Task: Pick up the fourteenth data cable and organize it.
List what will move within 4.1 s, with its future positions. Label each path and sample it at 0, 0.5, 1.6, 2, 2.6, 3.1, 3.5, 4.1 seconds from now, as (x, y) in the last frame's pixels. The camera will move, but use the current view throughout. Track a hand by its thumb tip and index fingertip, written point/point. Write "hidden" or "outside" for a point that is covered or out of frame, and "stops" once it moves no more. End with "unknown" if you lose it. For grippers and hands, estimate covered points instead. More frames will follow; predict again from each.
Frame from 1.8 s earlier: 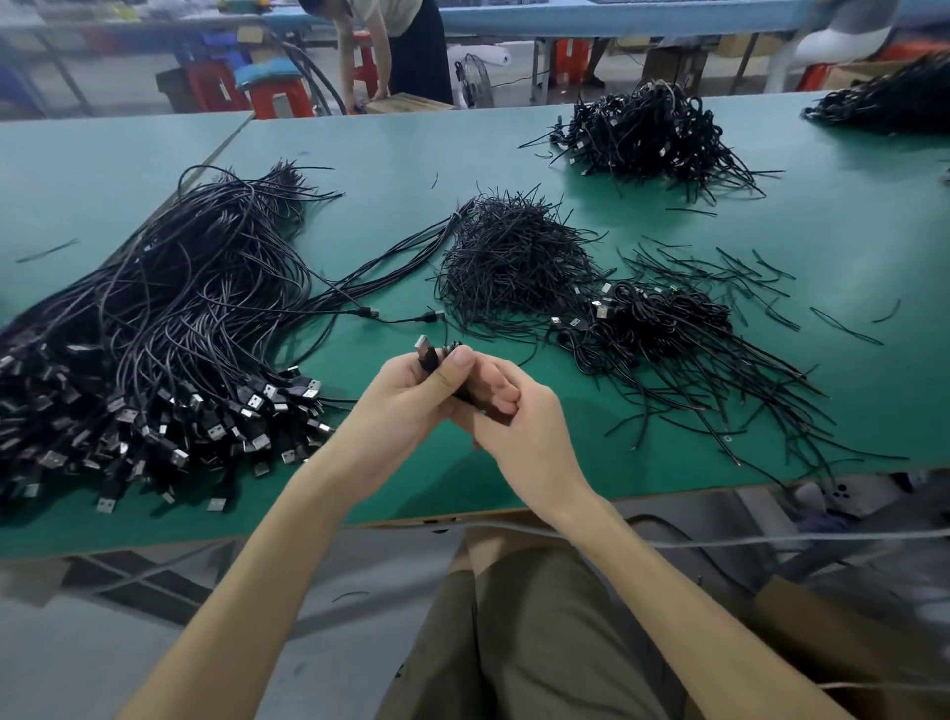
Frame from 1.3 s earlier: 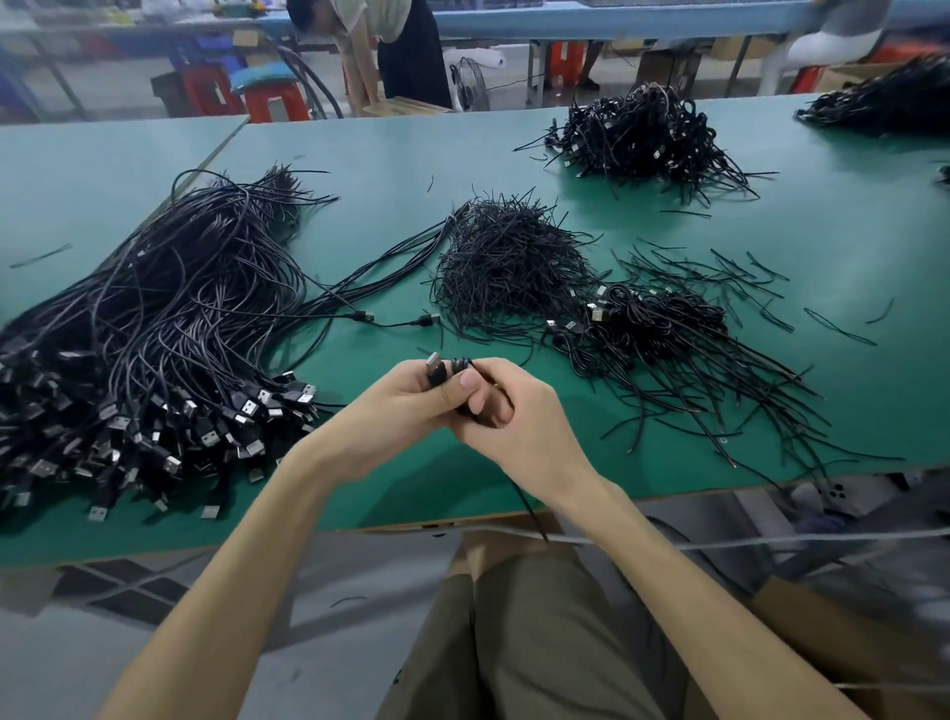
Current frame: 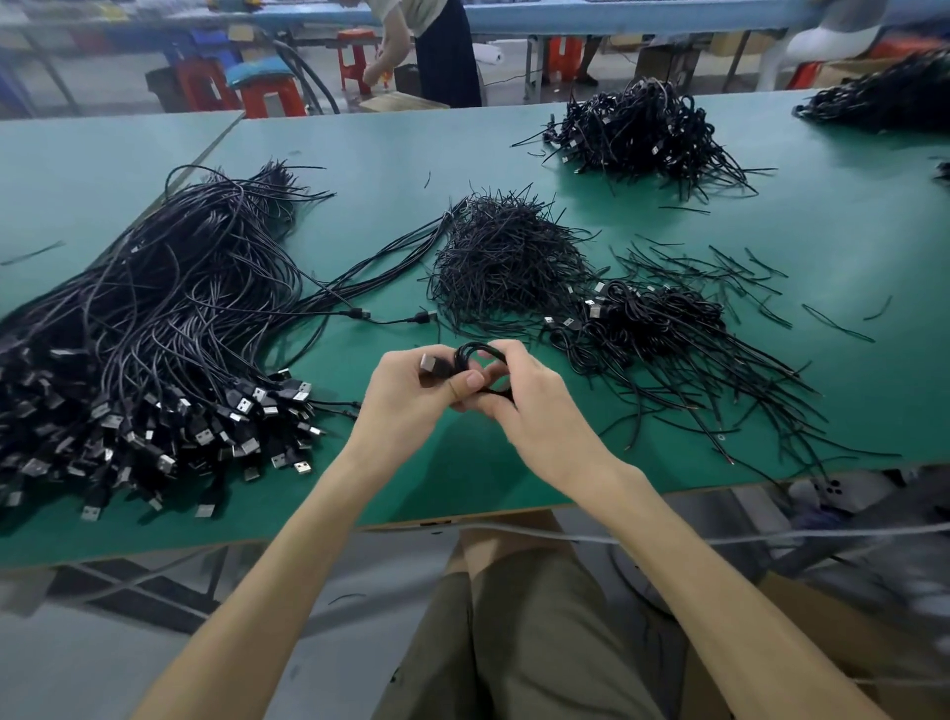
black USB data cable: (475, 370) (472, 393) (468, 339) (482, 347) (487, 348) (485, 352) stops
black twist tie: hidden (518, 364) (518, 376) (520, 336) (485, 357) (495, 357) (480, 366) (479, 369)
left hand: (479, 379)/(477, 382) (483, 399)/(479, 380) (458, 342)/(470, 372) (469, 341)/(479, 380) (470, 335)/(469, 386) (465, 330)/(474, 389) (460, 339)/(465, 394) (462, 344)/(465, 396)
right hand: (468, 397)/(479, 361) (509, 404)/(504, 411) (523, 367)/(526, 369) (499, 334)/(517, 334) (477, 355)/(501, 353) (488, 362)/(503, 347) (473, 367)/(488, 334) (478, 371)/(488, 373)

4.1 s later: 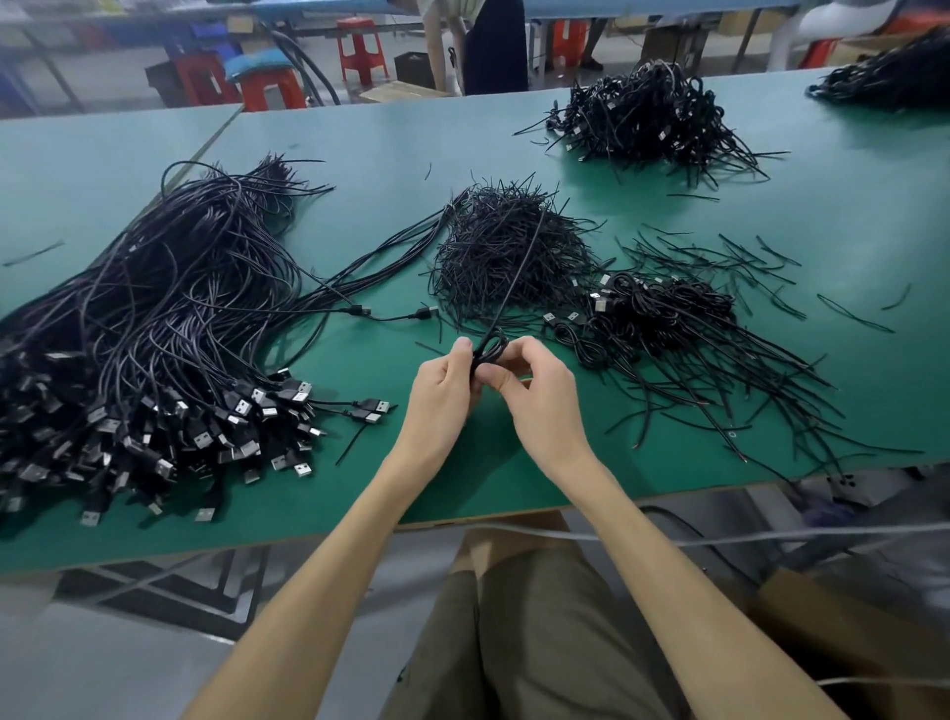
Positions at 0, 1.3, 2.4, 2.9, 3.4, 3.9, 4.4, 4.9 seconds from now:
black USB data cable: (484, 353) (500, 343) (489, 351) (494, 362) (473, 364) (493, 358) (478, 375) (497, 344)
black twist tie: (479, 365) hidden hidden hidden hidden (501, 373) (490, 370) (495, 345)
left hand: (462, 339)/(465, 393) (508, 345)/(483, 352) (499, 339)/(487, 332) (495, 378)/(511, 353) (495, 335)/(463, 333) (499, 373)/(480, 359) (479, 350)/(470, 397) (463, 332)/(456, 385)
right hand: (479, 367)/(489, 369) (496, 371)/(503, 382) (497, 364)/(507, 382) (505, 370)/(514, 379) (490, 377)/(500, 386) (506, 373)/(510, 379) (495, 375)/(503, 383) (498, 368)/(510, 343)

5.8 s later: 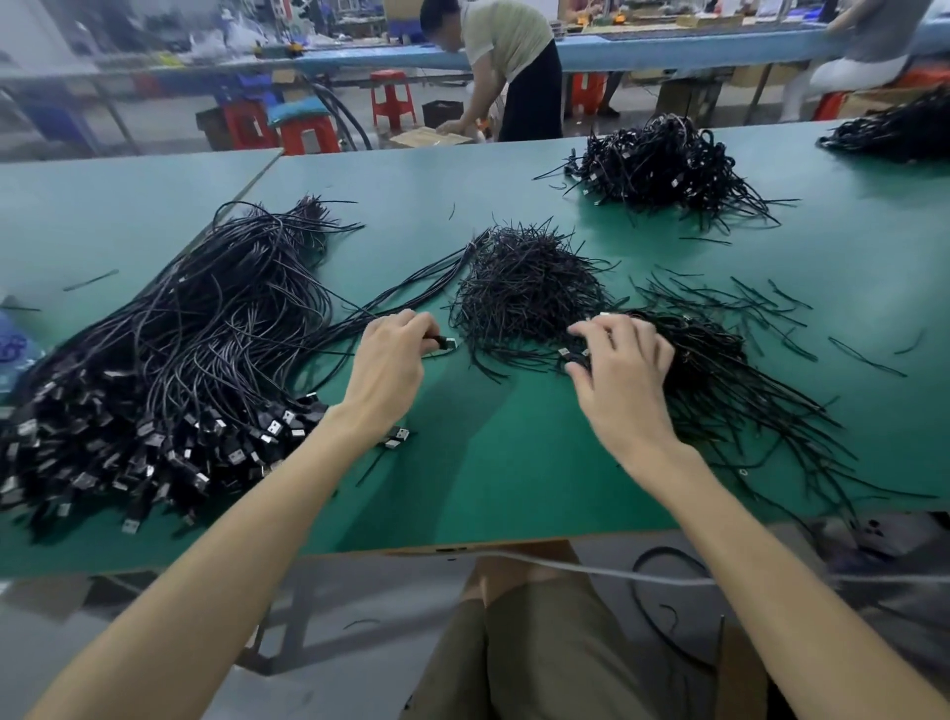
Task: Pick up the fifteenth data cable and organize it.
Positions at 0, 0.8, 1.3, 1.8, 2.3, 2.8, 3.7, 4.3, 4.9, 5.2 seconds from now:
black USB data cable: (430, 346) (462, 361) (493, 419) (494, 417) (517, 466) (481, 419) (438, 401) (462, 400) (471, 421) (457, 417)
left hand: (429, 338)/(431, 336) (468, 354)/(479, 381) (479, 341)/(487, 365) (453, 321)/(461, 355) (532, 496)/(499, 524) (490, 399)/(527, 380) (401, 326)/(421, 340) (446, 366)/(501, 363) (486, 426)/(478, 471) (445, 374)/(485, 386)
right hand: (578, 362)/(584, 325) (453, 410)/(450, 388) (510, 430)/(522, 455) (518, 425)/(538, 470) (524, 441)/(569, 460) (497, 398)/(507, 455) (473, 424)/(497, 471) (478, 405)/(487, 454) (490, 395)/(526, 415) (470, 384)/(484, 431)

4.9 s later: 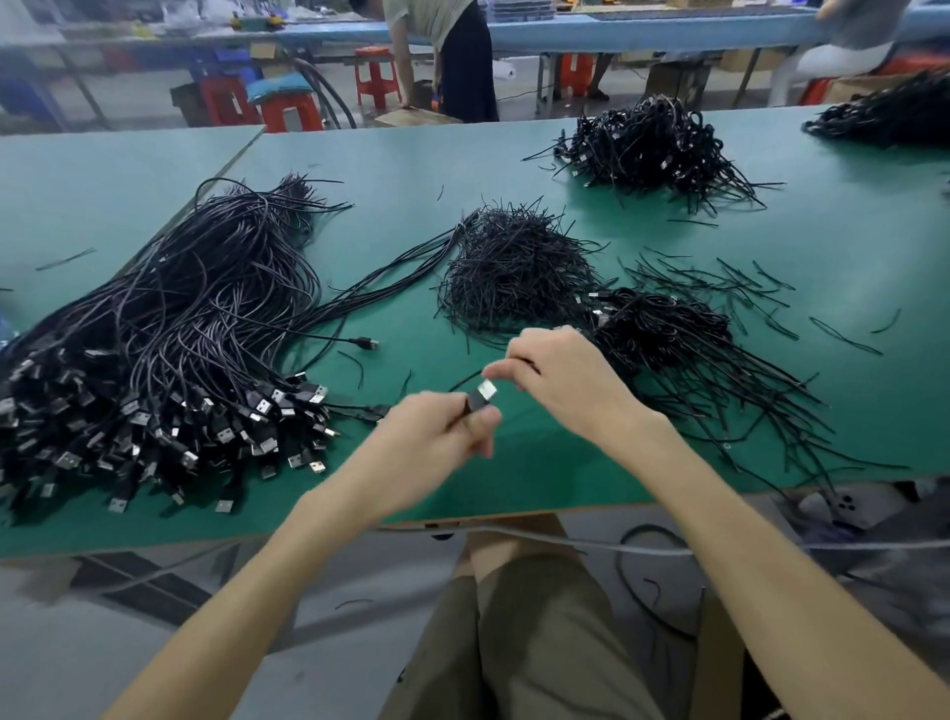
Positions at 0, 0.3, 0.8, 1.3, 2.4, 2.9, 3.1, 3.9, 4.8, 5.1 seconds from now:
black USB data cable: (469, 392) (455, 388) (454, 388) (469, 389) (455, 375) (467, 389) (474, 401) (476, 391) (468, 392) (476, 404)
left hand: (484, 398)/(475, 442) (443, 347)/(481, 361) (422, 329)/(429, 357) (486, 398)/(484, 434) (449, 340)/(478, 365) (476, 375)/(492, 393) (485, 393)/(498, 412) (472, 392)/(490, 400) (486, 389)/(484, 415) (483, 408)/(470, 414)
right hand: (487, 370)/(522, 389) (467, 356)/(482, 404) (462, 402)/(493, 426) (484, 362)/(483, 381) (449, 396)/(454, 353) (464, 415)/(455, 385) (470, 424)/(454, 402) (468, 416)/(469, 398) (513, 415)/(490, 412) (517, 420)/(505, 425)

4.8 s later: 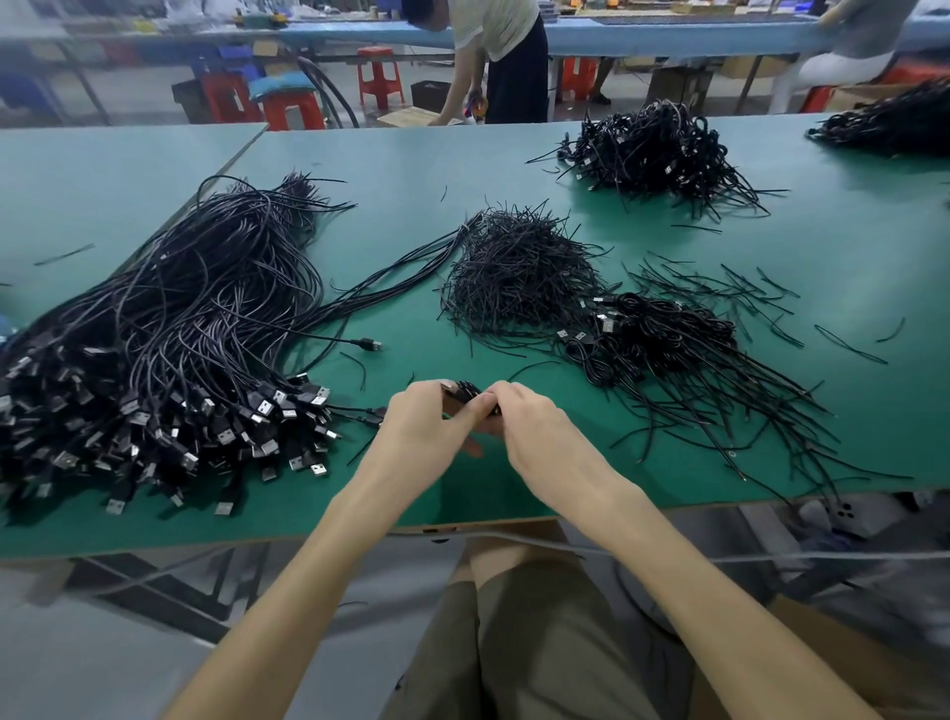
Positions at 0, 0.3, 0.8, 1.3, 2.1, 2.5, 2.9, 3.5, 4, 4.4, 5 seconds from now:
black USB data cable: (469, 396) (477, 408) (482, 425) (442, 353) (457, 345) (481, 354) (490, 361) (484, 361) (491, 372) stops
black twist tie: hidden hidden hidden hidden (528, 373) (504, 373) (490, 373) (485, 379) (481, 386) (481, 387) (475, 381)
left hand: (487, 393)/(485, 420) (484, 413)/(471, 419) (485, 405)/(465, 437) (427, 348)/(443, 384) (441, 345)/(462, 373) (463, 351)/(479, 379) (476, 350)/(477, 392) (467, 356)/(474, 389) (476, 364)/(506, 384) (471, 361)/(472, 398) (463, 359)/(468, 407)
right hand: (514, 420)/(492, 417) (518, 425)/(506, 430) (511, 429)/(488, 429) (504, 363)/(511, 338) (546, 352)/(542, 344) (504, 369)/(504, 373) (500, 377)/(500, 377) (501, 364)/(505, 360) (472, 401)/(478, 364) (482, 394)/(489, 379) (476, 382)/(475, 403)

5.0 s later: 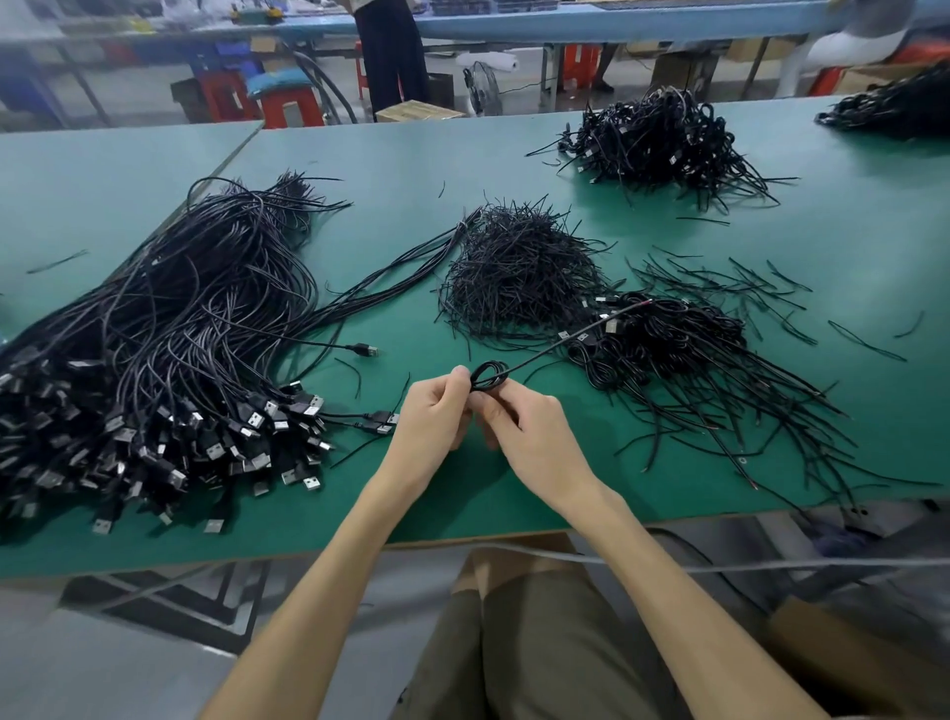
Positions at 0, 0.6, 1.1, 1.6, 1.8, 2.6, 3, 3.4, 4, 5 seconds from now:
black USB data cable: (482, 380) (490, 372) (468, 391) (463, 383) (471, 383) (478, 390) (469, 401) (479, 400) (468, 412) (474, 397)
left hand: (461, 367)/(466, 419) (469, 368)/(479, 408) (474, 398)/(485, 393) (465, 403)/(478, 391) (469, 398)/(488, 386) (471, 417)/(481, 381) (458, 399)/(484, 393) (474, 398)/(474, 386) (467, 425)/(484, 403) (465, 419)/(481, 388)
right hand: (475, 391)/(473, 414) (496, 388)/(489, 418) (486, 400)/(476, 426) (483, 396)/(482, 429) (494, 387)/(490, 421) (487, 395)/(486, 430) (485, 400)/(484, 428) (481, 396)/(483, 431) (479, 400)/(479, 432) (479, 406)/(483, 442)

